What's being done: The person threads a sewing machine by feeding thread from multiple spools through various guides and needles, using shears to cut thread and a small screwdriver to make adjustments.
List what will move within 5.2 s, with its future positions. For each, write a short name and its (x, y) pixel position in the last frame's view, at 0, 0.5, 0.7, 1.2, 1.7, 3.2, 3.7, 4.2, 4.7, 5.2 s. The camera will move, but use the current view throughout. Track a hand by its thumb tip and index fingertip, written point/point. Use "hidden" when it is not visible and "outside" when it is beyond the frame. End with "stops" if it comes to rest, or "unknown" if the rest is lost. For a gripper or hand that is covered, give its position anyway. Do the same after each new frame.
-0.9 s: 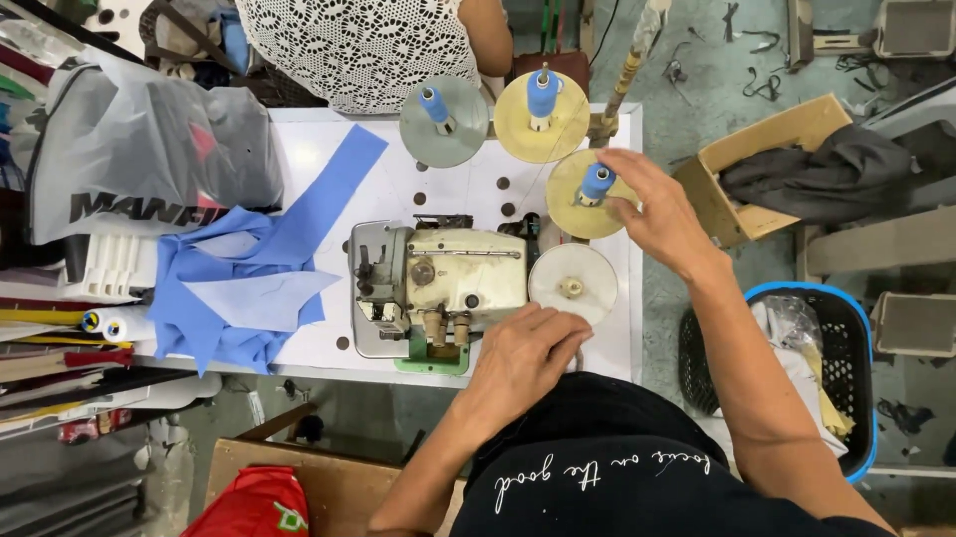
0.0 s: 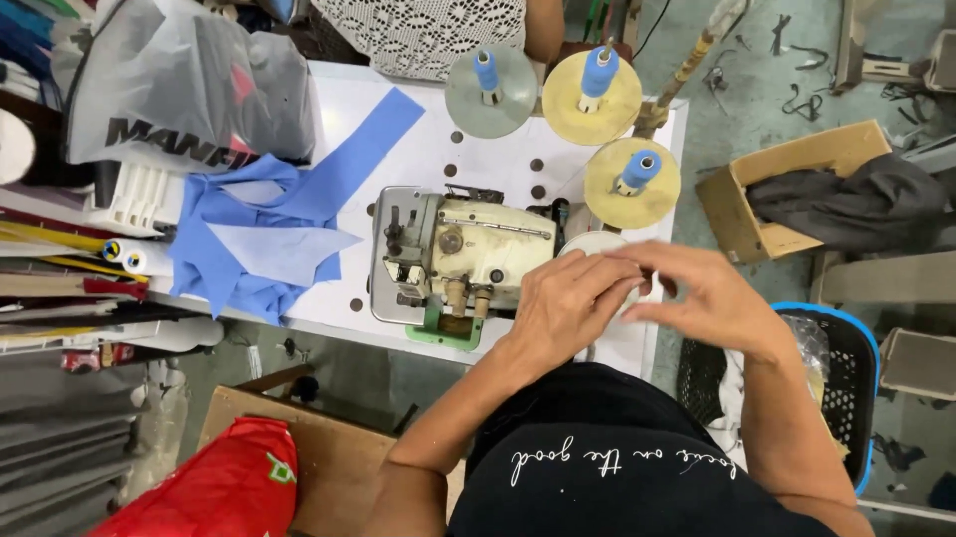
blue thread spool: (639, 170) (647, 161) (693, 129) (741, 158) (677, 147) (649, 169) stops
left hand: (632, 277)/(638, 272) (603, 207)/(575, 183) (595, 171)/(572, 156) (631, 145)/(652, 143) (594, 206)/(560, 155) (643, 285)/(655, 277) (652, 283)/(646, 236) (654, 260)/(625, 203) (678, 231)/(697, 228) (664, 239)/(666, 231)
right hand: (631, 289)/(614, 246) (633, 175)/(652, 150) (678, 143)/(690, 120) (726, 163)/(744, 150) (663, 157)/(683, 133) (648, 290)/(673, 202) (781, 237)/(708, 165) (819, 206)/(709, 126) (736, 252)/(695, 152) (683, 262)/(681, 198)

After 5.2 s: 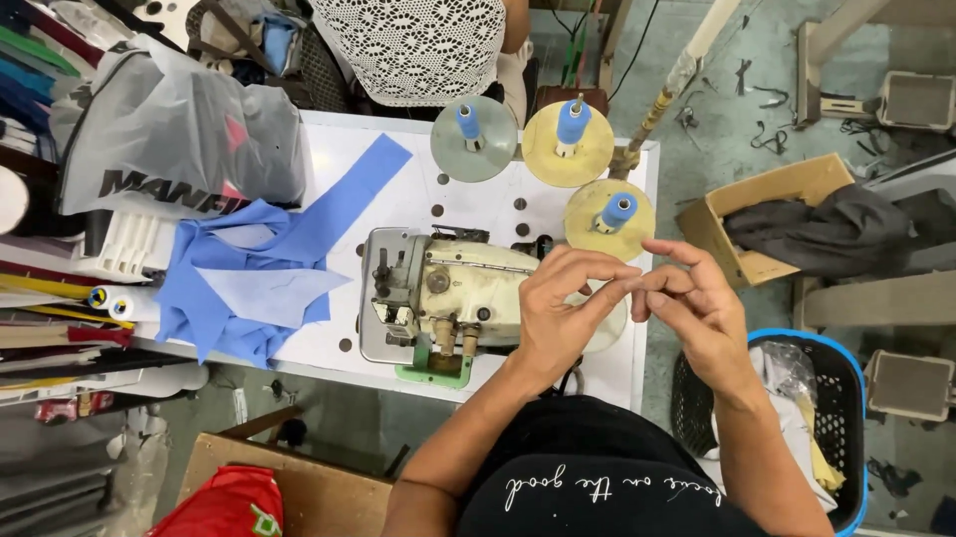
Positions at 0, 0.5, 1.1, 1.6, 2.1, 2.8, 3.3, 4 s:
left hand: (635, 279)/(635, 271) (624, 278)/(627, 272) (650, 298)/(654, 291) (645, 315)/(641, 304) (626, 318)/(621, 307) (616, 275)/(608, 276) (632, 284)/(627, 285) (834, 121)/(878, 57)
right hand: (657, 299)/(651, 238) (650, 299)/(651, 246) (649, 317)/(646, 294) (649, 316)/(646, 313) (647, 315)/(645, 309) (669, 274)/(659, 243) (649, 296)/(648, 291) (777, 259)/(777, 264)

